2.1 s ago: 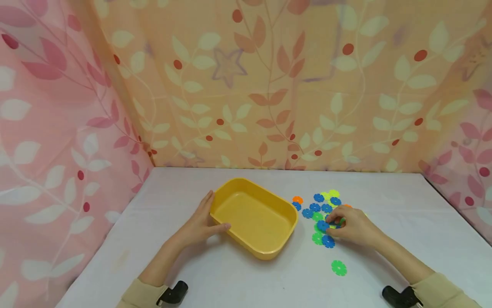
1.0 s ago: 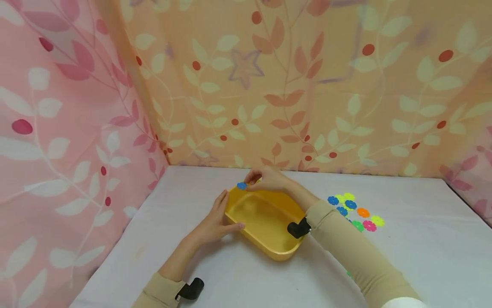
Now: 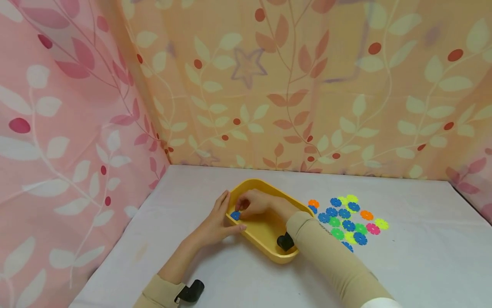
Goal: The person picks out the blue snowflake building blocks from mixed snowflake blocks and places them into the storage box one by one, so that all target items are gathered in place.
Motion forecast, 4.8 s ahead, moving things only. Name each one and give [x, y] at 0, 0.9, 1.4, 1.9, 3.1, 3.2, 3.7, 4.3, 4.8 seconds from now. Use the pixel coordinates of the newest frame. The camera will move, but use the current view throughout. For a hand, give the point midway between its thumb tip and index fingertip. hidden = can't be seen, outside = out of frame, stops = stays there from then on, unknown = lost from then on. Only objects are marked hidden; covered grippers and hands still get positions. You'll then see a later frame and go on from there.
blue snowflake block: [324, 217] [324, 217] [324, 217] [324, 217] [324, 217] [324, 217] [324, 217] [321, 206] [294, 185]
right hand: [238, 215] [241, 195] [287, 183] [328, 205] [328, 219] [328, 219] [327, 219] [325, 208] [297, 189]

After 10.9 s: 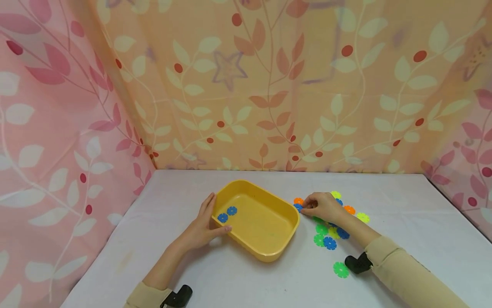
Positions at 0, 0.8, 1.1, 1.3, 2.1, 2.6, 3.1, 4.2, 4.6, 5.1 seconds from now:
blue snowflake block: [298, 207] [293, 194] [272, 188] [254, 193] [241, 210] [240, 206] stops
right hand: [302, 211] [297, 198] [277, 192] [258, 196] [244, 213] [243, 208] [243, 206] [300, 194] [330, 217] [350, 234]

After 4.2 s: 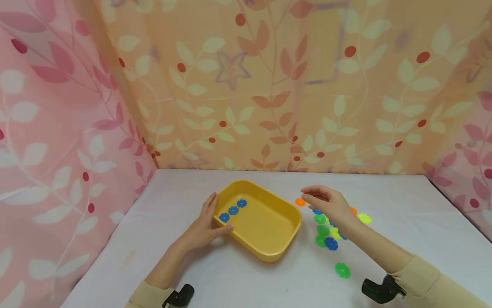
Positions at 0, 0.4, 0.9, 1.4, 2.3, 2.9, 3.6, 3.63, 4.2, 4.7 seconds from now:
blue snowflake block: [343, 235] [343, 235] [343, 235] [343, 235] [343, 232] [308, 207] [241, 214] [240, 216] [234, 225] [234, 226]
right hand: [302, 194] [332, 218] [351, 235] [350, 237] [348, 237] [313, 211] [246, 215] [245, 216] [237, 226] [237, 226]

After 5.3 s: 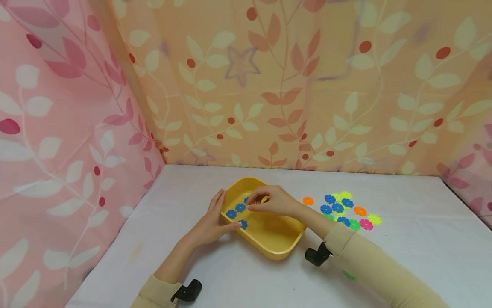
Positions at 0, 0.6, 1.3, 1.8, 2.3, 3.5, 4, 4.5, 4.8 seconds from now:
blue snowflake block: [344, 221] [344, 221] [344, 221] [344, 221] [345, 221] [292, 200] [252, 207] [247, 214] [250, 216]
right hand: [248, 208] [310, 196] [350, 222] [350, 227] [349, 227] [297, 206] [256, 211] [251, 216] [253, 218]

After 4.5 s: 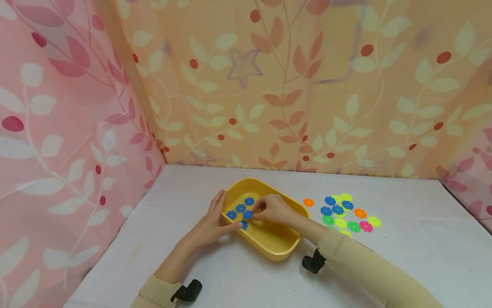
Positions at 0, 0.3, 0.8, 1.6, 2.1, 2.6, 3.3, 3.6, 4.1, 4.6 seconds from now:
blue snowflake block: [337, 210] [337, 210] [337, 210] [337, 210] [337, 210] [337, 210] [337, 210] [338, 208] [338, 206] [314, 197]
right hand: [251, 217] [253, 219] [254, 218] [284, 187] [334, 196] [345, 211] [343, 214] [344, 214] [342, 211] [318, 201]

